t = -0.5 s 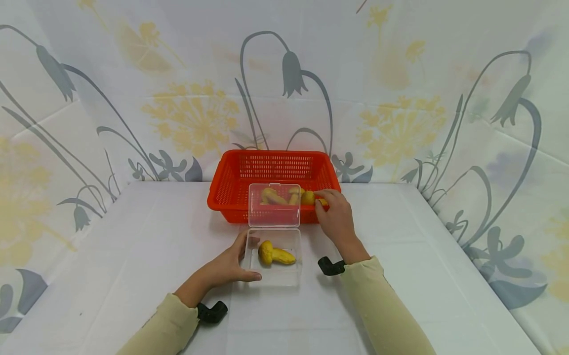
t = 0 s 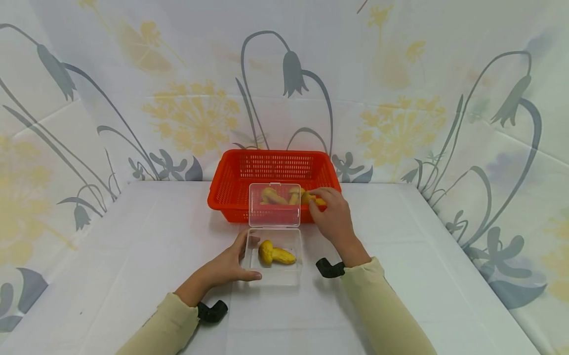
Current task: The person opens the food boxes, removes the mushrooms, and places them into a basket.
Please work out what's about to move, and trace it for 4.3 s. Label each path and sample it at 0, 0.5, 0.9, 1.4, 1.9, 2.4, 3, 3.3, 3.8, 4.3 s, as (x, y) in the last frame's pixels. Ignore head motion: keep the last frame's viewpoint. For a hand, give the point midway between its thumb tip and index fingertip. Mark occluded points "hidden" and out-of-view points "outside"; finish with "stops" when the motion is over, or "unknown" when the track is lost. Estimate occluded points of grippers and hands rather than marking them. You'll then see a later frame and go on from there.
yellow mushroom with brownish cap: (276, 254) (276, 254) (276, 254) (276, 254) (276, 254) (273, 253) (272, 253) (272, 253) (271, 244) (278, 223)
right hand: (311, 196) (297, 204) (282, 221) (272, 239) (265, 252) (266, 255) (266, 264) (264, 261) (262, 250) (272, 228)

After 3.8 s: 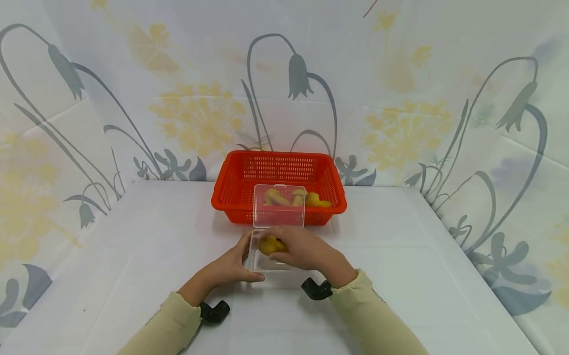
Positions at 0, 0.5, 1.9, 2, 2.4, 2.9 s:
yellow mushroom with brownish cap: (274, 246) (281, 225) (321, 184) (321, 184) (315, 182) (317, 174)
right hand: (265, 251) (275, 229) (319, 183) (317, 184) (311, 182) (313, 175)

